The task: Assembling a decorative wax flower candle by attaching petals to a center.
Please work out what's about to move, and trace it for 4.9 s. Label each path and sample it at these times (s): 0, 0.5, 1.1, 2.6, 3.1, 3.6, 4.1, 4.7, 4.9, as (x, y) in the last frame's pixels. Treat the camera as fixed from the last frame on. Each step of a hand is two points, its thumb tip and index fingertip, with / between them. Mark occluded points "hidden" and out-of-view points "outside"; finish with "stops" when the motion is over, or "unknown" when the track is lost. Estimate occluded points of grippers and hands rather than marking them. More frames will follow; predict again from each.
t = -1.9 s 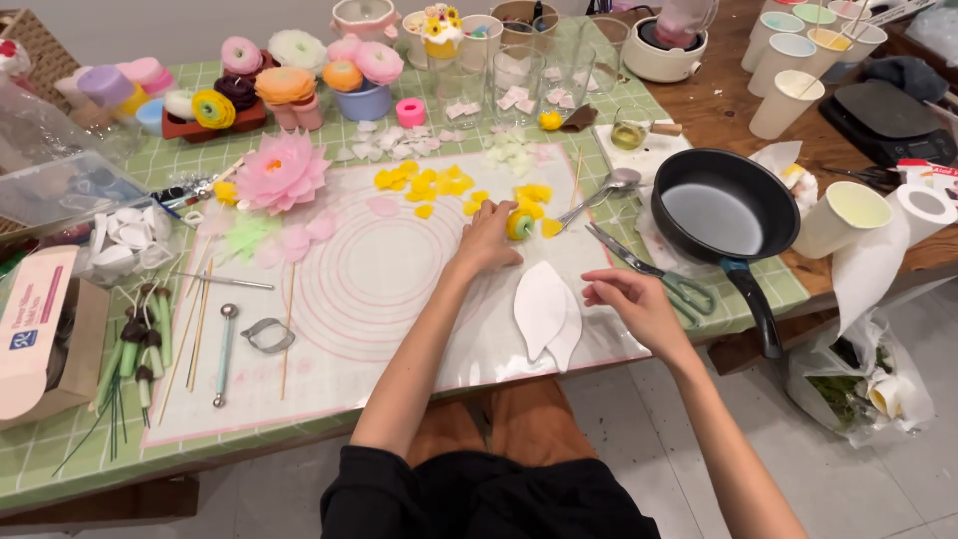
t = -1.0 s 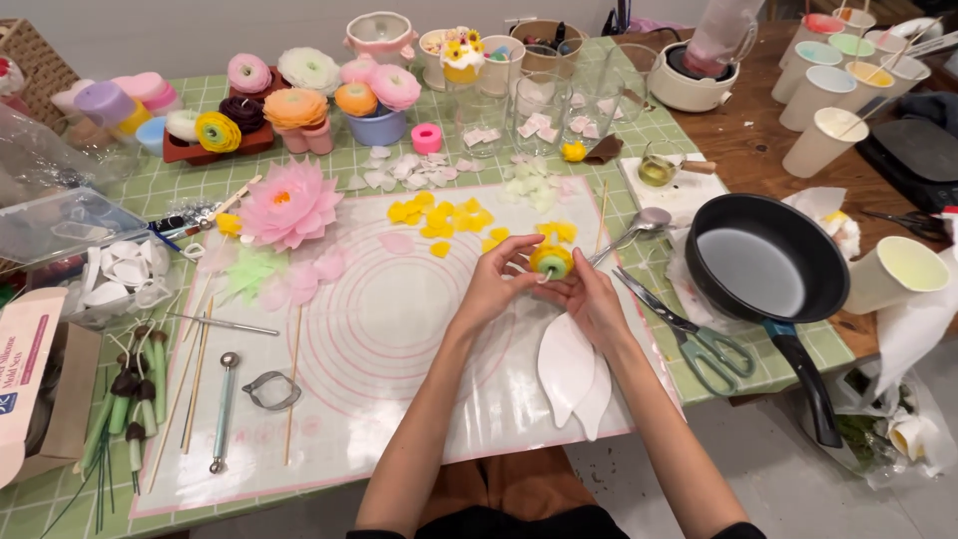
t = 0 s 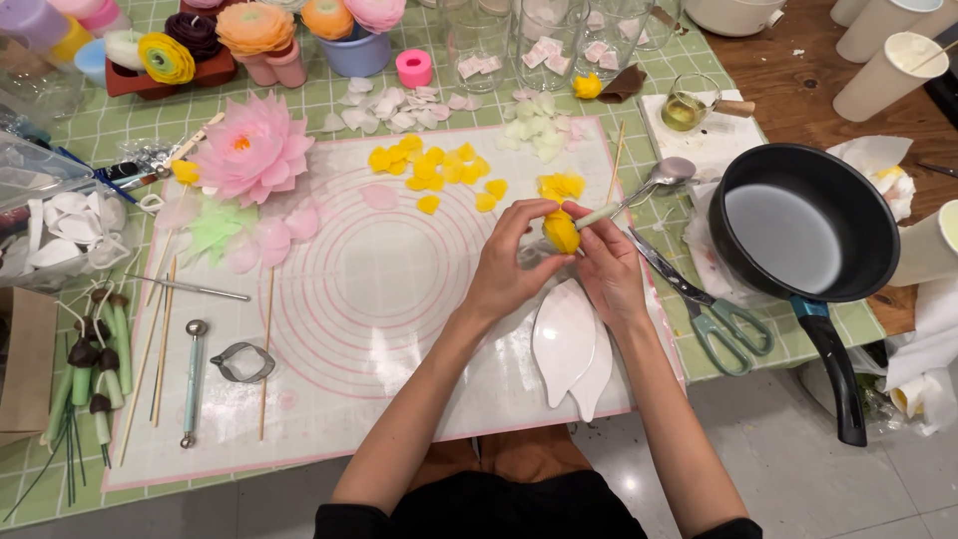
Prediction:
yellow wax flower candle with green center: (561, 231) (578, 239) (587, 251) hidden (578, 258) (576, 258) (590, 262) stops
left hand: (569, 261)/(555, 208) (583, 285)/(566, 214) (573, 271)/(571, 234) (727, 180)/(726, 174) (744, 216)/(749, 212) (768, 215)/(776, 212) (730, 197)/(733, 189) (583, 245)/(590, 240) (582, 247)/(588, 244)
right hand: (589, 234)/(578, 211) (598, 229)/(576, 213) (607, 236)/(591, 209) (600, 235)/(572, 231) (592, 229)/(573, 239) (591, 230)/(573, 238) (608, 234)/(579, 230) stops

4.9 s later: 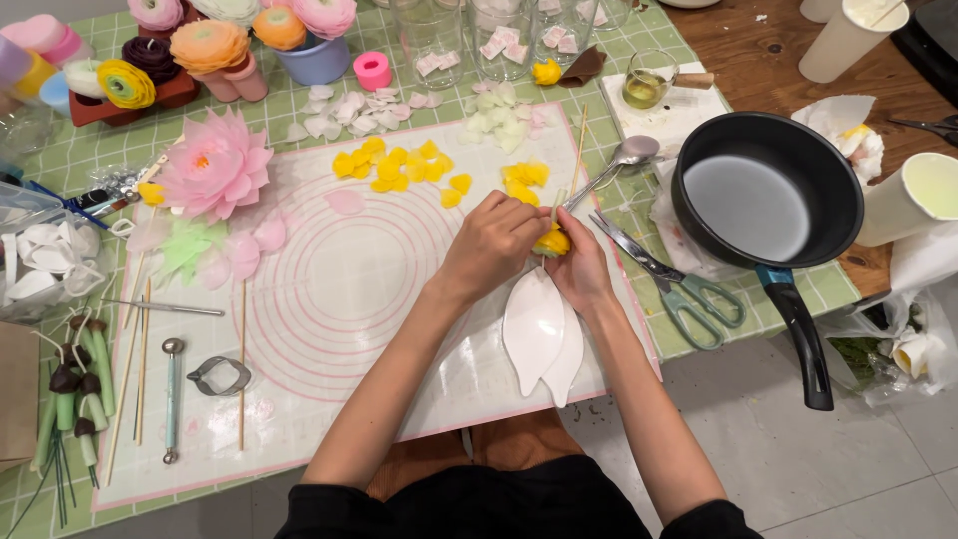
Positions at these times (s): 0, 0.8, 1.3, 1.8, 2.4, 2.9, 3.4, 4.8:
yellow wax flower candle with green center: (551, 241) (549, 246) (548, 249) (549, 247) (547, 246) (565, 225) (569, 219) (535, 227)
left hand: (537, 230)/(542, 227) (528, 240)/(543, 236) (534, 239)/(543, 236) (539, 239)/(543, 232) (537, 232)/(540, 224) (546, 206)/(551, 198) (521, 207)/(525, 198) (537, 255)/(532, 206)
right hand: (568, 210)/(543, 213) (562, 215)/(543, 216) (561, 218)/(546, 218) (559, 218)/(540, 215) (559, 220)/(544, 217) (583, 208)/(561, 202) (589, 204)/(565, 198) (557, 214)/(545, 216)

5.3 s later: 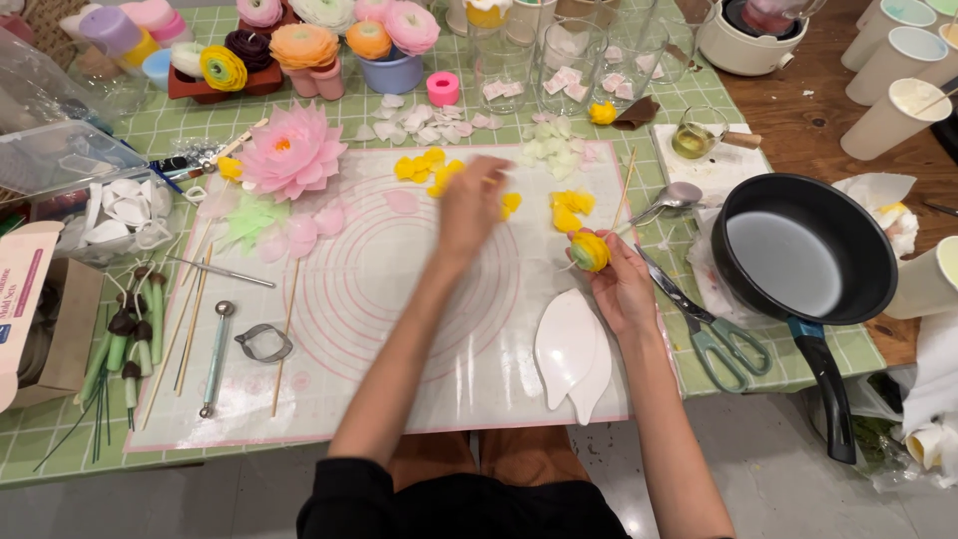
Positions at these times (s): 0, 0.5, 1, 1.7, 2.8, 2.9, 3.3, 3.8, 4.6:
yellow wax petal: hidden hidden hidden (750, 227) hidden hidden (675, 213) hidden hidden
left hand: (502, 187)/(507, 168) (442, 181)/(434, 170) (444, 171)/(437, 164) (743, 220)/(761, 212) (754, 224)/(766, 226) (745, 231)/(757, 235) (673, 206)/(679, 202) (596, 246)/(598, 238) (582, 270)/(593, 256)

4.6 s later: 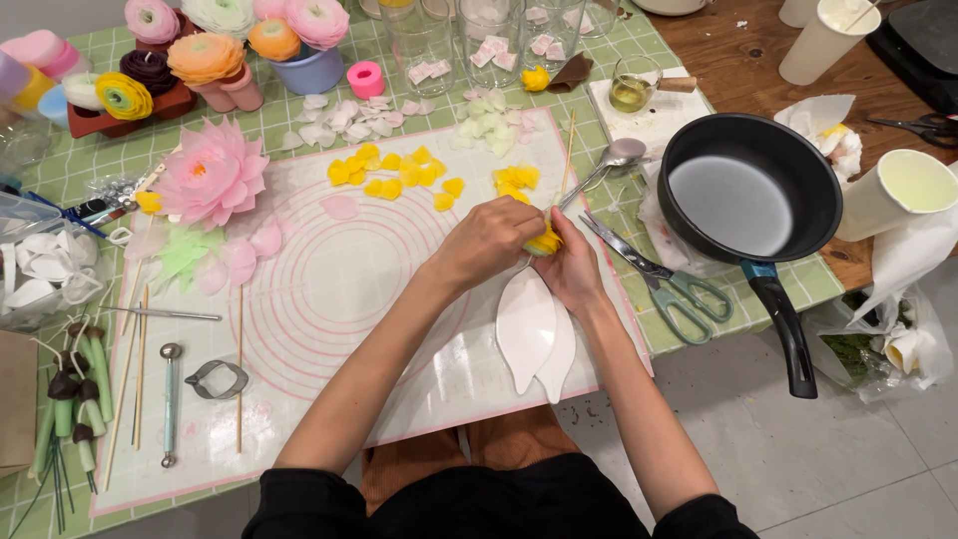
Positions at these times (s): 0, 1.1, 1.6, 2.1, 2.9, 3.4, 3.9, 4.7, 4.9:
left hand: (525, 250)/(532, 236) (523, 237)/(534, 229) (530, 213)/(537, 207) (531, 214)/(540, 212) (529, 205)/(524, 186) (542, 230)/(532, 236) (532, 191)/(532, 195) (525, 200)/(526, 194) (418, 152)/(420, 147)
right hand: (560, 210)/(533, 214) (555, 213)/(527, 217) (554, 214)/(527, 214) (555, 217)/(530, 213) (555, 211)/(510, 222) (552, 212)/(512, 227) (559, 211)/(519, 217) (559, 216)/(535, 211) (563, 215)/(545, 210)

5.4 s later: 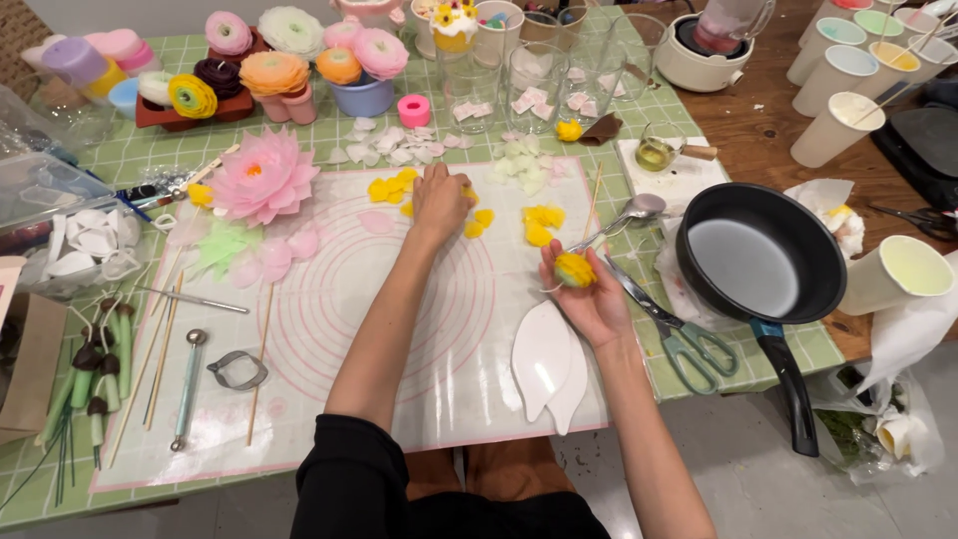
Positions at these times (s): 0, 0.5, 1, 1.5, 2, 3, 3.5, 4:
yellow wax flower candle with green center: (573, 269) (573, 264) (553, 251) (557, 261) (564, 265) (580, 274) (574, 277) (569, 279)
yellow wax petal: hidden (476, 172) (711, 223) (711, 222) (711, 221) hidden hidden hidden
left hand: (470, 201)/(467, 186) (481, 176)/(481, 172) (698, 213)/(716, 209) (712, 236)/(719, 239) (702, 213)/(709, 208) (580, 261)/(587, 254) (565, 272)/(576, 266) (565, 268)/(578, 265)

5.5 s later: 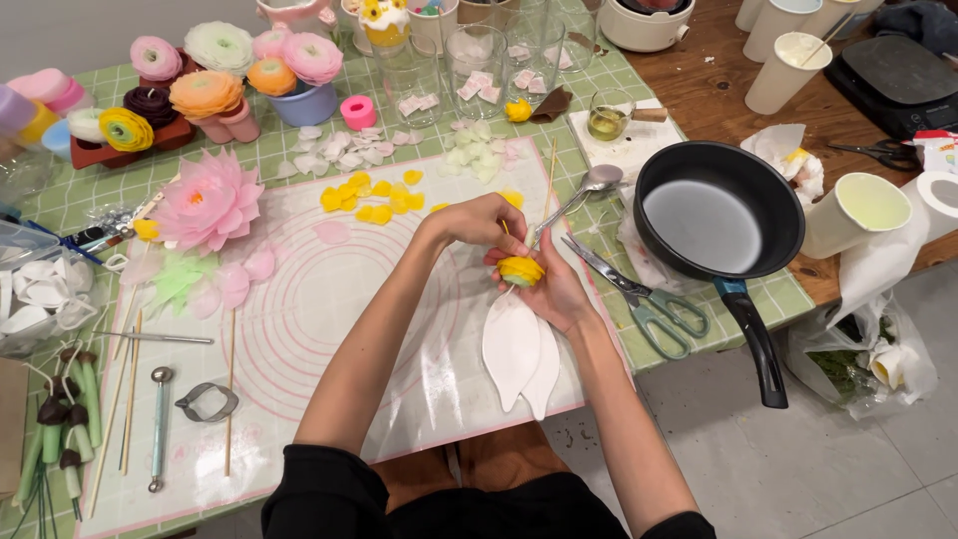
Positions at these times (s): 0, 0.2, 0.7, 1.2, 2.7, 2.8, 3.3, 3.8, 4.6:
yellow wax flower candle with green center: (519, 271) (520, 269) (531, 258) (530, 257) (536, 251) (539, 247) (524, 251) stops
yellow wax petal: hidden hidden hidden hidden hidden hidden hidden (419, 177) (680, 216)
left hand: (523, 253)/(516, 246) (522, 253)/(515, 244) (526, 210)/(522, 220) (535, 237)/(517, 247) (392, 187)/(388, 184) (383, 185)/(380, 178) (416, 203)/(409, 191) (413, 176)/(419, 170) (670, 198)/(674, 197)
right hand: (551, 227)/(496, 241) (554, 226)/(495, 242) (548, 231)/(505, 231) (541, 235)/(514, 231) (555, 230)/(521, 228) (560, 228)/(528, 226) (551, 232)/(534, 234) (545, 234)/(519, 229) (544, 233)/(512, 236)

